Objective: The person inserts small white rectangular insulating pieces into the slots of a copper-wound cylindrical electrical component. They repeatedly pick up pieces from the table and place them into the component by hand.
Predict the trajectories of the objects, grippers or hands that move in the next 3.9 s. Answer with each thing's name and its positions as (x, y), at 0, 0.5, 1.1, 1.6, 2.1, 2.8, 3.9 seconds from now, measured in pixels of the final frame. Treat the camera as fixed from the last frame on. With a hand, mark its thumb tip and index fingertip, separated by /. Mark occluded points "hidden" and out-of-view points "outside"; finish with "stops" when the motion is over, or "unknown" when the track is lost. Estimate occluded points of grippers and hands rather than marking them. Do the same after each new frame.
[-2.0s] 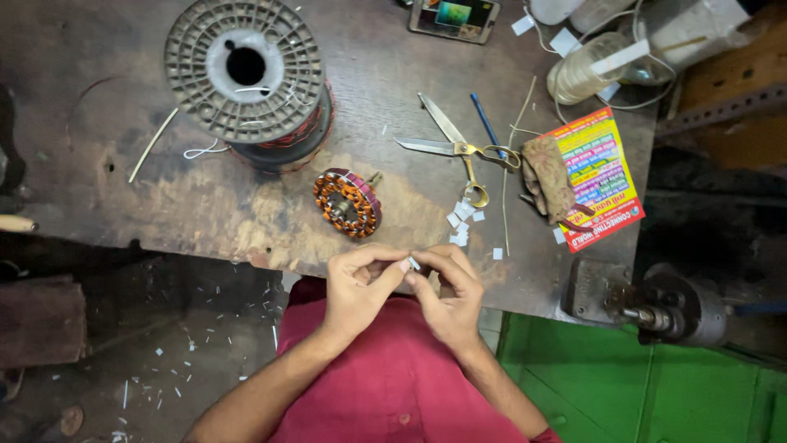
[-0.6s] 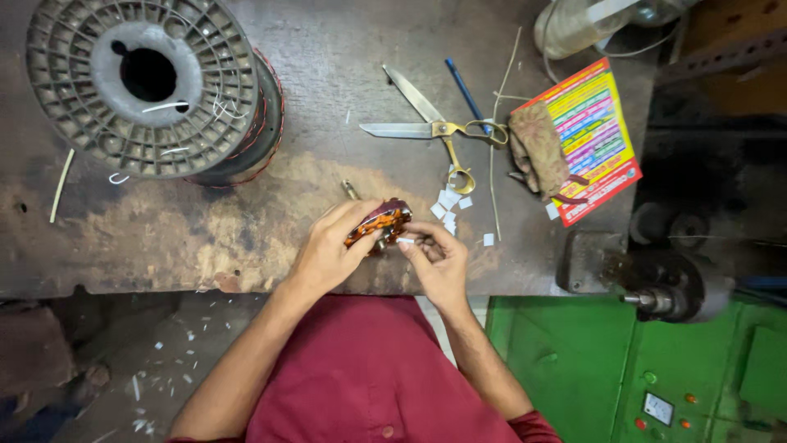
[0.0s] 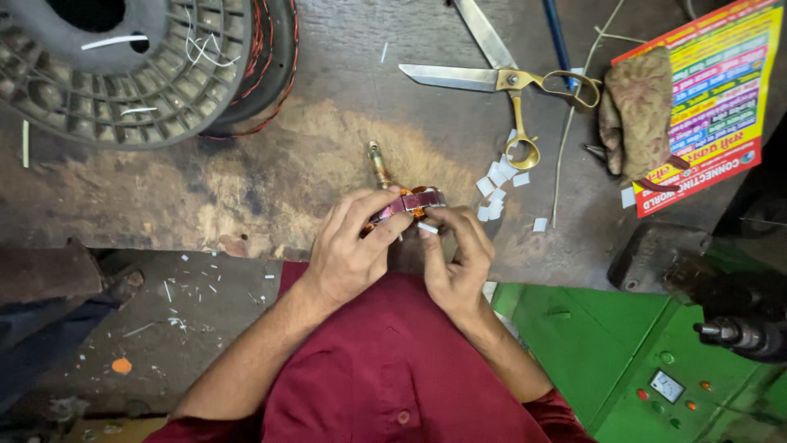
copper-wound stator with metal shaft: (405, 209) (400, 204) (418, 182) (436, 187) (435, 185) (425, 183) (387, 148)
small white insulating piece: (428, 228) (428, 228) (435, 229) (435, 224) (437, 219) (439, 212) (423, 184)
left hand: (385, 228)/(404, 213) (392, 230)/(408, 219) (405, 210)/(404, 194) (414, 211)/(415, 201) (415, 214)/(416, 210) (411, 216)/(398, 208) (407, 194)/(410, 195)
right hand: (428, 228)/(431, 212) (422, 224)/(427, 216) (434, 228)/(443, 231) (437, 220)/(443, 213) (434, 227)/(431, 218) (434, 221)/(444, 208) (423, 180)/(439, 184)

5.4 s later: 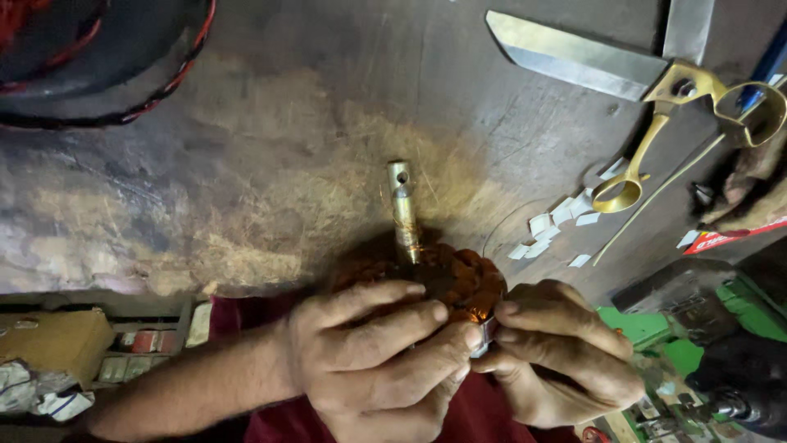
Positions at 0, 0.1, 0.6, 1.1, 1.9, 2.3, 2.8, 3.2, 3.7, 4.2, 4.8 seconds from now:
copper-wound stator with metal shaft: (433, 299) (435, 301) (446, 344) outside outside outside hidden hidden hidden hidden hidden
small white insulating piece: (484, 335) (486, 337) (468, 357) hidden hidden hidden hidden hidden hidden hidden hidden
small white insulating piece: (587, 219) (587, 219) (587, 219) (527, 232) (483, 251) (443, 269) (502, 218) hidden hidden hidden hidden
left hand: (453, 360)/(435, 372) (455, 365)/(447, 368) (456, 387)/(429, 396) (356, 435)/(282, 405) (238, 401)/(91, 252) (250, 421)/(98, 239) outside outside outside outside outside
right hand: (476, 369)/(504, 338) (475, 372)/(506, 340) (466, 370)/(497, 361) (572, 327)/(585, 317) outside/(454, 424) outside (441, 287)/(425, 226) outside/(430, 397) (454, 351)/(421, 272) (508, 262)/(472, 207) (517, 320)/(503, 276)

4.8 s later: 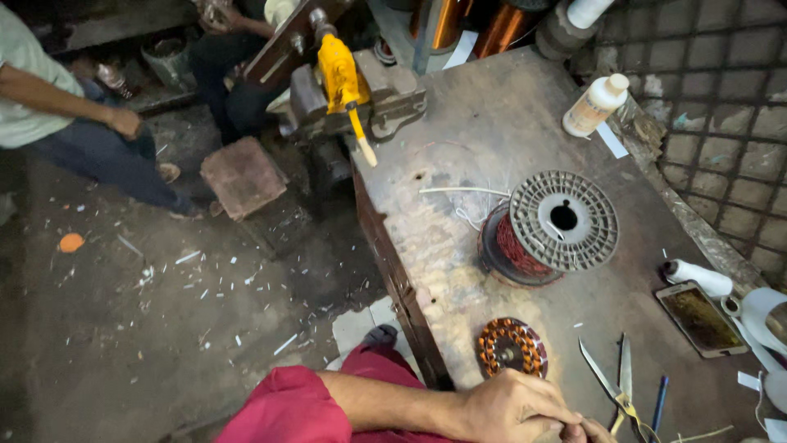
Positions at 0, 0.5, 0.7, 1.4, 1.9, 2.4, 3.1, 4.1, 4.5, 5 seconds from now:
copper-wound stator with metal shaft: (512, 349) (512, 349) (512, 349) (587, 428) outside outside outside (570, 434) (567, 438) (561, 442)
small white insulating piece: hidden (532, 431) (534, 440) outside outside outside outside outside outside outside
left hand: (550, 421)/(570, 419) (526, 426)/(532, 424) (528, 428)/(536, 414) outside/(556, 427) outside outside outside outside outside outside
right hand: (578, 405)/(575, 398) (524, 440)/(536, 427) outside outside outside outside outside outside outside outside

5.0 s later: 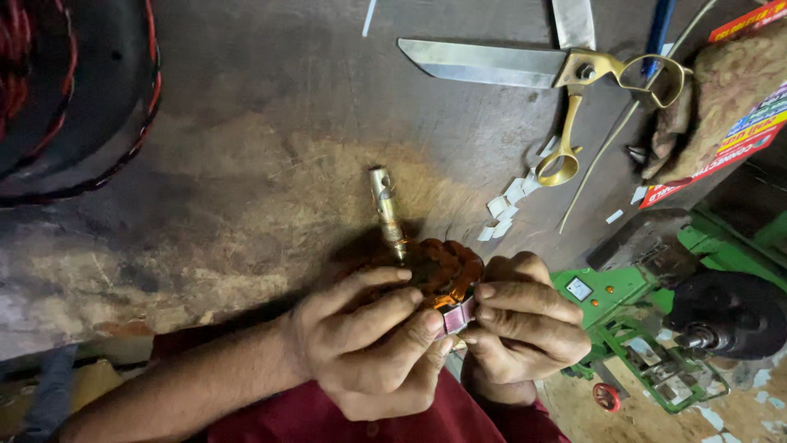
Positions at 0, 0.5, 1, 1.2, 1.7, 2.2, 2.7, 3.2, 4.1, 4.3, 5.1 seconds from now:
copper-wound stator with metal shaft: (427, 285) (431, 308) outside outside outside (368, 434) outside stops
small white insulating piece: (470, 308) (452, 324) hidden hidden hidden hidden hidden hidden hidden hidden hidden
small white insulating piece: hidden hidden hidden hidden (535, 316) (540, 372) outside outside outside outside outside
left hand: (435, 334)/(425, 348) (436, 346)/(417, 358) (396, 385)/(406, 383) (406, 397)/(412, 388) (400, 440)/(346, 423) (297, 409)/(258, 342) outside outside outside outside outside
right hand: (461, 340)/(480, 309) (457, 346)/(473, 325) (531, 296)/(538, 288) (518, 310)/(529, 294) (540, 318)/(539, 311) (533, 379)/(545, 364) outside outside outside outside outside

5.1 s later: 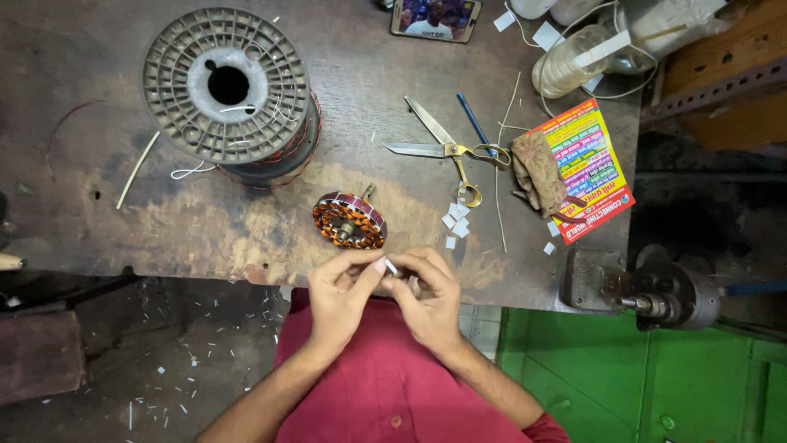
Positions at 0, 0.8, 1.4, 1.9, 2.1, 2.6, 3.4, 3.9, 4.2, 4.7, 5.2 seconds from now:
copper-wound stator with metal shaft: (349, 221) (393, 218) (400, 224) (407, 219) (409, 218) (407, 212) (408, 205) stops
small white insulating piece: (391, 266) (427, 252) (420, 247) (416, 239) (418, 238) (419, 240) (420, 240) (418, 238) (418, 237) (429, 239) (419, 230)
left hand: (382, 268)/(385, 254) (395, 226)/(382, 196) (397, 237)/(394, 211) (393, 236)/(405, 221) (393, 235)/(407, 221) (392, 235)/(406, 224) (398, 229)/(406, 189) (402, 229)/(406, 193) (406, 228)/(407, 199) stops
right hand: (395, 276)/(395, 261) (425, 256)/(424, 249) (420, 250)/(423, 232) (417, 240)/(421, 224) (418, 239)/(421, 226) (417, 239)/(417, 229) (418, 241)/(425, 226) (417, 238)/(423, 228) (417, 235)/(421, 225) (426, 234)/(433, 235) (423, 229)/(426, 231)

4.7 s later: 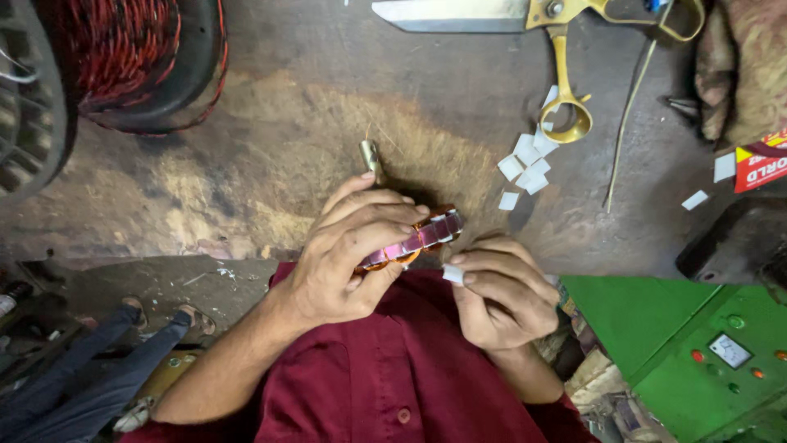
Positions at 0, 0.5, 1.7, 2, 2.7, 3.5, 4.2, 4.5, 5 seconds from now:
copper-wound stator with metal shaft: (409, 240) (408, 240) (387, 233) (386, 232) (391, 224) (395, 213) (366, 273) (366, 282) (369, 292)
small white insulating piece: (454, 274) (435, 256) (415, 245) (413, 247) hidden hidden hidden hidden hidden
left hand: (410, 255)/(404, 229) (402, 251)/(408, 223) (388, 255)/(399, 203) (390, 257)/(395, 200) (396, 254)/(396, 188) (402, 248)/(397, 209) (373, 283)/(352, 233) (369, 291)/(336, 248) (346, 311)/(306, 267)
right hand: (449, 259)/(462, 268) (443, 253)/(448, 257) (412, 256)/(417, 254) (406, 259)/(418, 246) (413, 239)/(439, 220) (403, 239)/(428, 228) (419, 297)/(430, 274) (475, 318)/(483, 302) (512, 248)/(519, 238)

